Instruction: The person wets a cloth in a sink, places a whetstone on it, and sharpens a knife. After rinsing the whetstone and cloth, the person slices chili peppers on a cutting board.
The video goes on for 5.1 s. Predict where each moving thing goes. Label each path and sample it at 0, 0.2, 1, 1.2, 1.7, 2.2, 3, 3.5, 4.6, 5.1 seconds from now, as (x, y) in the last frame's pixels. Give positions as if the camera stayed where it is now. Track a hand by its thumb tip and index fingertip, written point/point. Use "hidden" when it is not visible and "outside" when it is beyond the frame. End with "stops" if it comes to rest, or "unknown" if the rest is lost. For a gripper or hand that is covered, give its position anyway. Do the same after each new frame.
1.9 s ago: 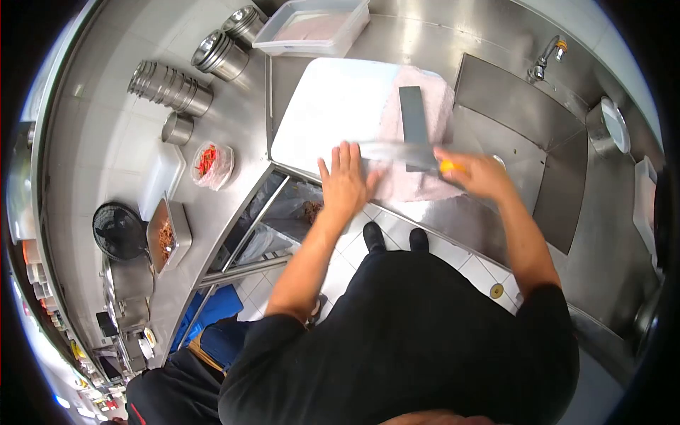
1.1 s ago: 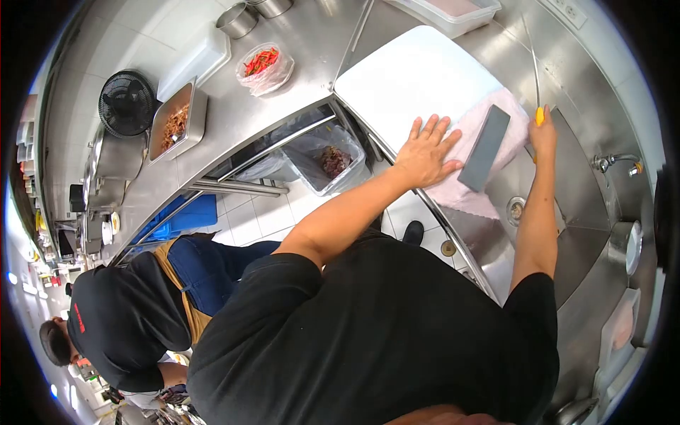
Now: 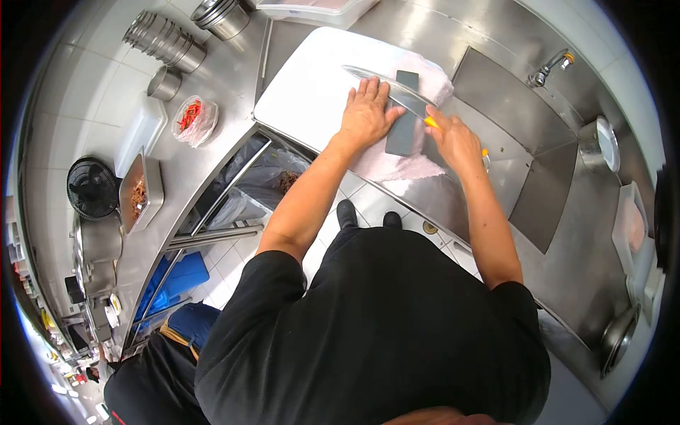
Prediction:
yellow-handled knife: (409, 101) (431, 156) (420, 104) (422, 108) (421, 98) (425, 97) (452, 195) (457, 198) (462, 159) (446, 140)
left hand: (397, 110)/(383, 85) (410, 166)/(405, 134) (408, 118)/(394, 89) (406, 119)/(394, 89) (406, 105)/(394, 79) (415, 106)/(402, 78) (429, 207)/(430, 166) (431, 213)/(435, 170) (439, 171)/(436, 130) (426, 149)/(418, 111)
right hand: (431, 133)/(433, 112) (449, 183)/(452, 158) (438, 141)/(441, 118) (439, 143)/(441, 120) (438, 135)/(441, 112) (441, 136)/(444, 115) (470, 228)/(473, 199) (474, 229)/(477, 202) (476, 201)/(478, 175) (462, 175)/(466, 150)

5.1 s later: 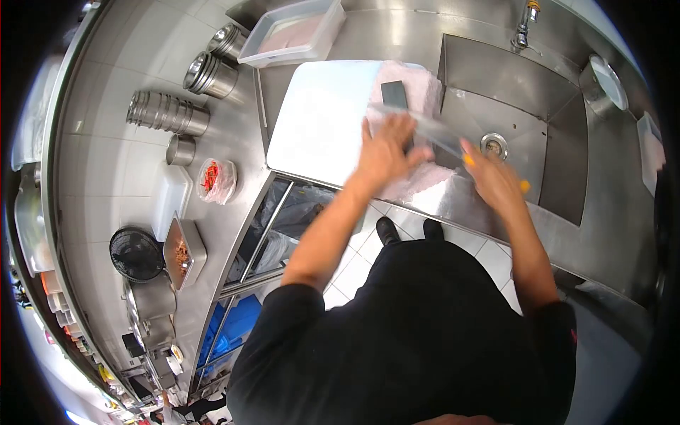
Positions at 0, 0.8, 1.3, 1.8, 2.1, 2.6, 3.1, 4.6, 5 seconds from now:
yellow-handled knife: (444, 141) (422, 133) (406, 118) (398, 112) (403, 127) (400, 129) (400, 127) (458, 159) (477, 181)
left hand: (428, 157)/(410, 122) (404, 149)/(385, 119) (389, 137)/(368, 111) (380, 137)/(358, 112) (388, 159)/(364, 132) (387, 168)/(362, 140) (386, 166)/(360, 137) (441, 185)/(423, 141) (450, 207)/(440, 159)
right hand: (470, 172)/(467, 145) (447, 157)/(442, 133) (430, 139)/(424, 117) (424, 128)/(415, 112) (433, 138)/(419, 122) (429, 138)/(414, 122) (427, 138)/(414, 121) (483, 188)/(480, 159) (498, 200)/(495, 174)

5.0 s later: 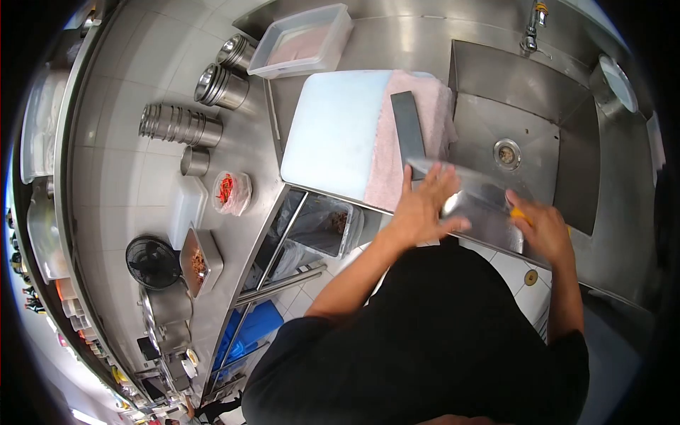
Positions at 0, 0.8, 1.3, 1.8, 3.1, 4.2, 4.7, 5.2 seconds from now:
yellow-handled knife: (489, 195) (496, 198) (497, 158) (459, 179) (441, 159) (422, 113) (431, 121) (452, 153)
left hand: (462, 222)/(452, 173) (466, 222)/(459, 173) (359, 127)/(356, 102) (425, 153)/(416, 127) (420, 130)/(401, 101) (408, 91)/(386, 65) (415, 105)/(387, 76) (431, 133)/(399, 101)
right hand: (510, 214)/(506, 188) (519, 221)/(515, 191) (517, 197)/(521, 176) (473, 201)/(483, 210) (441, 177)/(453, 178) (418, 129)/(435, 132) (431, 141)/(446, 144) (455, 173)/(469, 169)

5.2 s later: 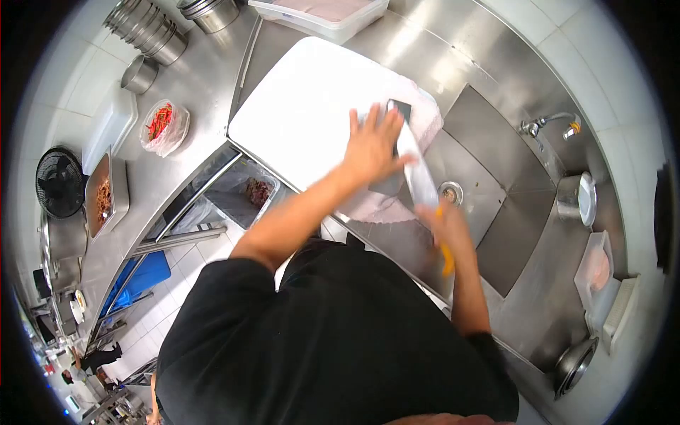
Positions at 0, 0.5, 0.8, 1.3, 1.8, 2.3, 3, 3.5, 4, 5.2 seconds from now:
yellow-handled knife: (423, 188) (431, 194) (427, 225) (428, 230) (426, 228) (416, 189) (425, 127) (419, 200) (423, 215) (447, 230)
left hand: (412, 161)/(398, 115) (412, 168)/(405, 126) (407, 197)/(402, 154) (407, 202)/(404, 160) (404, 198)/(403, 158) (406, 146)/(400, 115) (422, 102)/(409, 65) (405, 211)/(405, 174) (410, 231)/(412, 188) (440, 192)/(449, 185)
right hand: (418, 208)/(428, 207) (426, 221)/(434, 219) (426, 240)/(432, 237) (428, 251)/(434, 246) (425, 247)/(430, 242) (410, 207)/(416, 212) (422, 153)/(434, 124) (423, 235)/(432, 207) (429, 251)/(437, 224) (436, 262)/(456, 247)

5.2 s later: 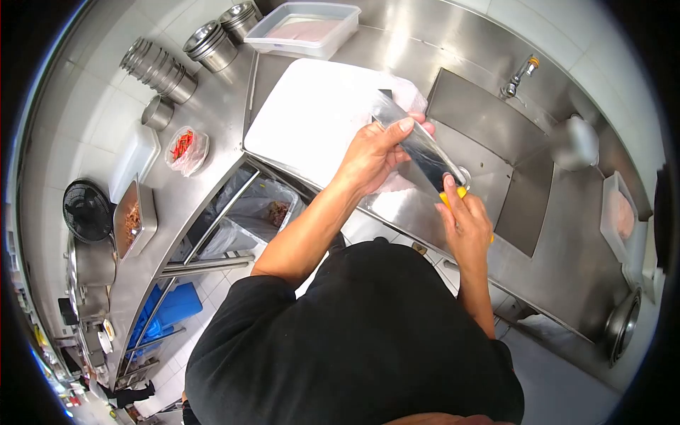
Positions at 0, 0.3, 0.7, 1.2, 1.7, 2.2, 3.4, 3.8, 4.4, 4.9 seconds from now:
yellow-handled knife: (432, 161) (445, 175) (441, 183) (426, 192) (396, 173) (514, 200) (532, 171) (540, 163) (545, 153) (515, 147)
gray whetstone: (385, 106) (385, 106) (385, 106) (385, 106) (385, 106) (393, 127) (423, 120) (452, 137) (463, 141) (453, 147)
left hand: (408, 120)/(420, 121) (415, 127)/(427, 125) (378, 116)/(409, 112) (338, 108)/(382, 101) (331, 102)/(353, 92) (404, 129)/(385, 108) (426, 110)/(422, 103) (456, 125)/(449, 119) (467, 126)/(455, 120) (452, 122)/(446, 124)

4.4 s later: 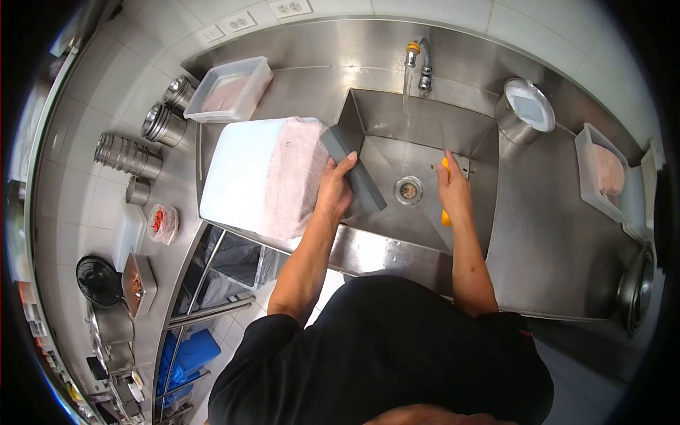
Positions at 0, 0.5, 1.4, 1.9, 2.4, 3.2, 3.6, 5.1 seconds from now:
yellow-handled knife: (445, 152) (404, 160) (488, 202) (507, 221) (509, 227) (538, 224) (536, 239) (536, 239)
gray whetstone: (354, 170) (354, 175) (425, 151) (478, 87) (460, 90) stops
pink cloth: (297, 178) (297, 178) (297, 178) (297, 178) (297, 178) (309, 176) (380, 215) (356, 250)
left hand: (352, 154)/(348, 149) (344, 153)/(348, 153) (434, 154)/(433, 136) (483, 101)/(494, 102) (474, 102)/(482, 91) (293, 170)/(286, 171) (379, 183)/(381, 179) (291, 216)/(290, 185)
right hand: (442, 166)/(449, 152) (415, 168)/(412, 163) (487, 226)/(490, 211) (504, 243)/(507, 229) (508, 250)/(513, 235) (533, 254)/(543, 241) (405, 208)/(408, 182) (443, 249)/(448, 230)

